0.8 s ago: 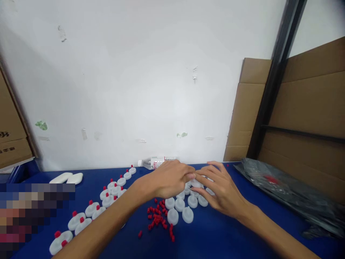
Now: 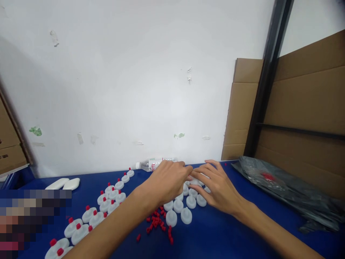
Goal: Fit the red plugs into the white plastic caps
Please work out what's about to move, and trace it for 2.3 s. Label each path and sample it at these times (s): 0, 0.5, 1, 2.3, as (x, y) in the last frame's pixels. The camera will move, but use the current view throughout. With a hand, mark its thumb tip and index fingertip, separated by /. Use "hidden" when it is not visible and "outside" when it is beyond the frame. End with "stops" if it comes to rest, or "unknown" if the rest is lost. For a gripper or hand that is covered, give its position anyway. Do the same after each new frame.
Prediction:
white plastic cap: hidden hidden (216, 155) (212, 171)
left hand: (185, 177)/(186, 181) (198, 164)/(180, 174) (180, 164)/(169, 178) (149, 197)/(146, 210)
right hand: (192, 184)/(189, 174) (197, 171)/(191, 167) (214, 156)/(213, 152) (213, 164)/(209, 167)

